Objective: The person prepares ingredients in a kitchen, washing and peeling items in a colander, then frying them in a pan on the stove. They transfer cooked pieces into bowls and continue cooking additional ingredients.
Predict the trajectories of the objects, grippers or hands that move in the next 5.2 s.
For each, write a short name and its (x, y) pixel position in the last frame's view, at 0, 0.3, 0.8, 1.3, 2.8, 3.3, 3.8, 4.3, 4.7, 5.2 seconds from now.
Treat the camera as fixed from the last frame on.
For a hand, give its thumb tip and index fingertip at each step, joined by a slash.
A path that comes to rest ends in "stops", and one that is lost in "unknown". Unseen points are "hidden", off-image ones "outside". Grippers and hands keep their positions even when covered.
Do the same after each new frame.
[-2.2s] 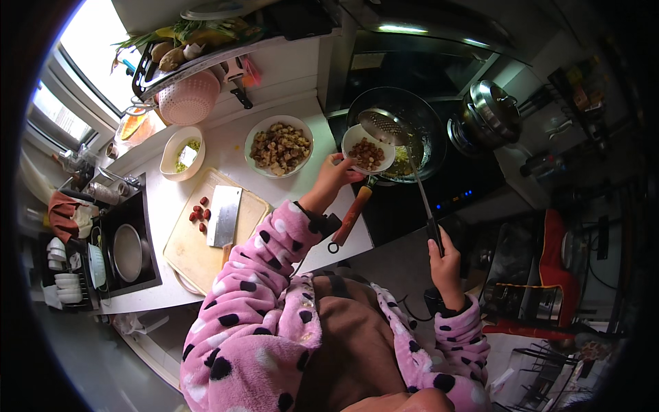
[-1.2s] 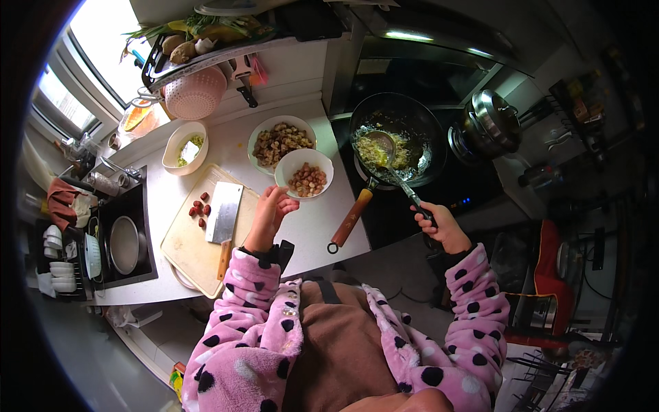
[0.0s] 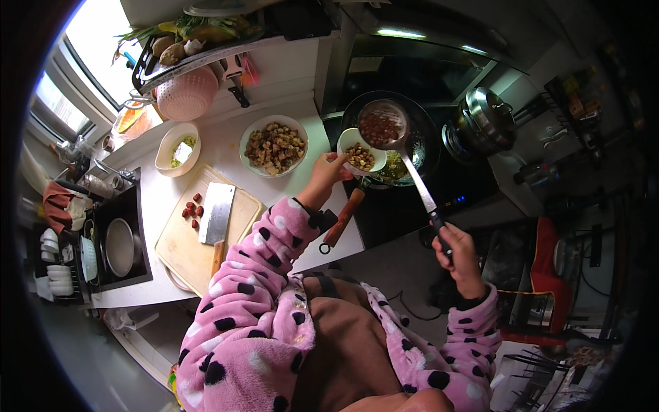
small white bowl of peanuts: (360, 152) (358, 150) (325, 165) (308, 171) (366, 158) (348, 152) (290, 167) (301, 168) (316, 166) (367, 155)
metal slotted spoon with black handle: (414, 175) (413, 177) (432, 165) (392, 180) (409, 183) (430, 172) (409, 183) (398, 180) (420, 181) (427, 180)
left hand: (345, 155)/(342, 156) (341, 156)/(341, 155) (306, 170)/(306, 170) (289, 180)/(290, 180) (350, 158)/(346, 157) (328, 159)/(327, 157) (273, 180)/(271, 178) (282, 181)/(279, 178) (299, 176)/(296, 175) (355, 158)/(346, 157)
right hand: (444, 228)/(433, 225) (428, 235)/(432, 221) (433, 195)/(434, 194) (415, 202)/(407, 206) (436, 238)/(432, 228) (443, 211)/(438, 216) (426, 212)/(422, 219) (430, 202)/(419, 207) (448, 207)/(436, 210) (454, 234)/(445, 230)

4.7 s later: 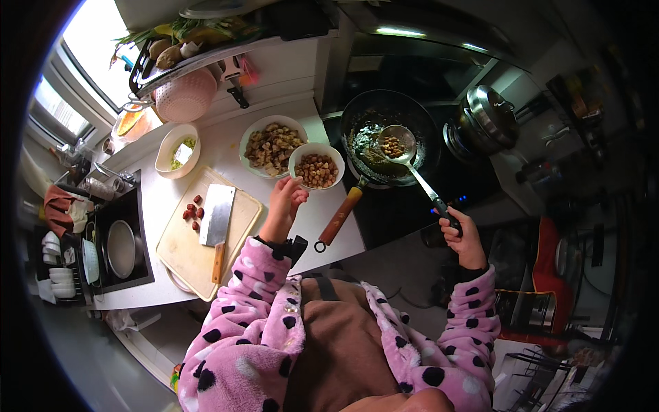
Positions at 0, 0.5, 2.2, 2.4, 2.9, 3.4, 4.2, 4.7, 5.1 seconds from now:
small white bowl of peanuts: (316, 167) (368, 155) (311, 168) (322, 168) (348, 164) (367, 154) (310, 167) (318, 168) (322, 170)
metal slotted spoon with black handle: (421, 181) (428, 180) (402, 179) (414, 180) (438, 182) (431, 179) (409, 181) (395, 183) (396, 184)
left hand: (299, 178)/(297, 176) (356, 159)/(347, 157) (292, 181)/(288, 178) (303, 178)/(300, 175) (331, 170)/(329, 169) (350, 158)/(350, 157) (292, 181)/(290, 178) (300, 181)/(298, 177) (303, 182)/(301, 179)
right hand: (449, 207)/(438, 210) (455, 235)/(447, 230) (434, 204)/(422, 209) (444, 205)/(432, 208) (468, 221)/(457, 221) (448, 241)/(453, 223) (420, 206)/(417, 215) (429, 202)/(418, 208) (428, 207)/(422, 213)

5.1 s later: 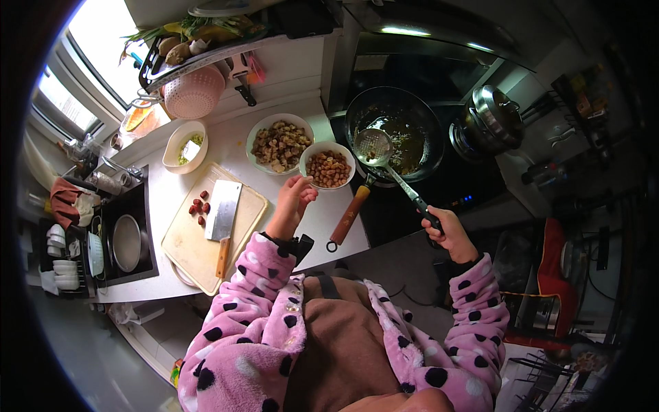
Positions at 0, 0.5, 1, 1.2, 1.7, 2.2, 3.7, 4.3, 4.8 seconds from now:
small white bowl of peanuts: (327, 167) (357, 156) (364, 152) (341, 155) (307, 169) (318, 169) (355, 147) (299, 164) (303, 167)
metal slotted spoon with black handle: (401, 181) (425, 176) (435, 171) (439, 172) (418, 172) (404, 183) (437, 168) (419, 179) (403, 183)
left hand: (308, 178)/(307, 175) (338, 162)/(340, 163) (344, 158)/(345, 157) (322, 163)/(321, 163) (290, 182)/(288, 180) (300, 182)/(298, 180) (335, 153)/(336, 153) (283, 177)/(282, 177) (287, 182)/(285, 181)
right hand: (431, 205)/(426, 211) (458, 226)/(449, 219) (459, 227)/(453, 215) (457, 206)/(449, 204) (432, 197)/(427, 200) (440, 201)/(437, 210) (454, 224)/(452, 212) (428, 209)/(427, 210) (434, 206)/(424, 207)

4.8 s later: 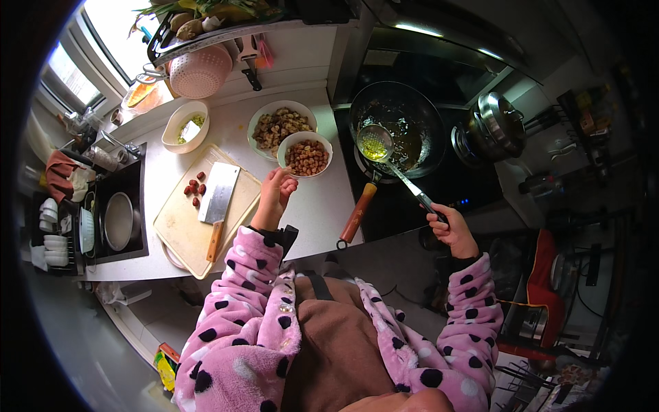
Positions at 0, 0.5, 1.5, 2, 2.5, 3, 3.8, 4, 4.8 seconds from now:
small white bowl of peanuts: (305, 154) (310, 156) (320, 154) (319, 154) (318, 155) (318, 157) (327, 156) (331, 155) (367, 139)
metal slotted spoon with black handle: (404, 179) (428, 166) (401, 176) (441, 152) (409, 178) (409, 172) (412, 179) (411, 180) (422, 165)
left hand: (287, 168)/(285, 167) (292, 168)/(289, 167) (301, 165)/(300, 164) (300, 167)/(299, 165) (299, 168)/(297, 166) (299, 169)/(297, 167) (307, 168)/(306, 165) (312, 164)/(310, 163) (346, 145)/(347, 144)
right hand: (433, 204)/(423, 205) (445, 198)/(443, 200) (434, 200)/(430, 204) (443, 187)/(449, 177) (439, 206)/(436, 211) (438, 202)/(431, 203) (440, 211)/(440, 217) (442, 213)/(441, 218) (442, 232)/(451, 213)

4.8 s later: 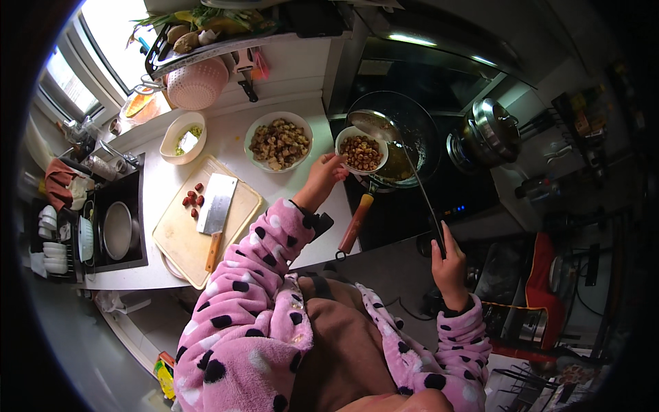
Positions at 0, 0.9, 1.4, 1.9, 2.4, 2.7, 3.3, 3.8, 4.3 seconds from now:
small white bowl of peanuts: (361, 150) (220, 166) (228, 149) stops
metal slotted spoon with black handle: (416, 175) (416, 190) (421, 202) (418, 198) (408, 172) (424, 182) (418, 185) (414, 171) (407, 178)
large white bowl: (278, 142) (278, 142) (278, 142) (278, 142) (278, 142) (278, 142) (282, 135) (344, 116) (374, 121)
left hand: (342, 157)/(342, 155) (217, 179)/(215, 179) (230, 161)/(232, 159) (260, 163)/(262, 166) (273, 173)/(273, 175) (276, 166)/(275, 164) (257, 158)/(263, 156) (311, 102)/(309, 112) (356, 104)/(353, 103)
right hand: (437, 241)/(445, 222) (432, 230)/(424, 227) (432, 248)/(429, 255) (421, 243)/(425, 234) (411, 211)/(421, 196) (424, 223)/(433, 214) (418, 226)/(422, 218) (409, 218)/(414, 210) (399, 215)/(407, 206)

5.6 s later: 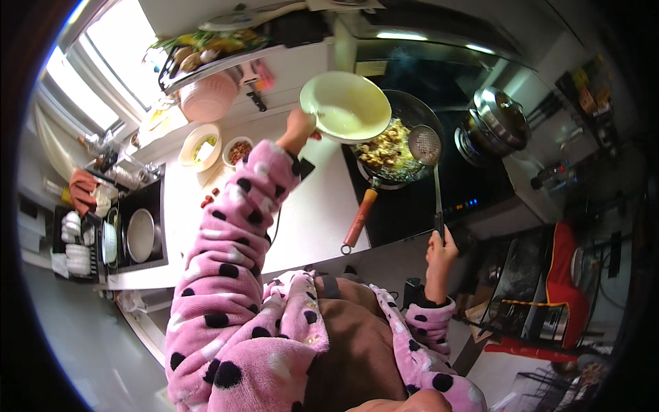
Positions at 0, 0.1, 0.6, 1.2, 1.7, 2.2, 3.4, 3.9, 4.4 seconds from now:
metal slotted spoon with black handle: (437, 185) (432, 182) (403, 186) (410, 199) (422, 195) (400, 198) (417, 184) (447, 177) (417, 156)
large white bowl: (345, 107) (324, 123) (272, 163) (282, 159) stops
left hand: (312, 116)/(317, 121) (295, 140)/(304, 142) (268, 176)/(273, 176) (277, 175)/(277, 173) (328, 205)/(333, 209) (362, 226)/(363, 236) (344, 219)/(343, 230) (343, 224)/(344, 227) (345, 225)/(347, 228)
right hand: (435, 232)/(437, 223) (438, 229)/(436, 225) (421, 226)/(415, 229) (420, 229)/(417, 234) (424, 230)/(421, 228) (404, 247)/(414, 229) (424, 224)/(434, 208) (444, 204)/(452, 205) (414, 170)/(419, 176)

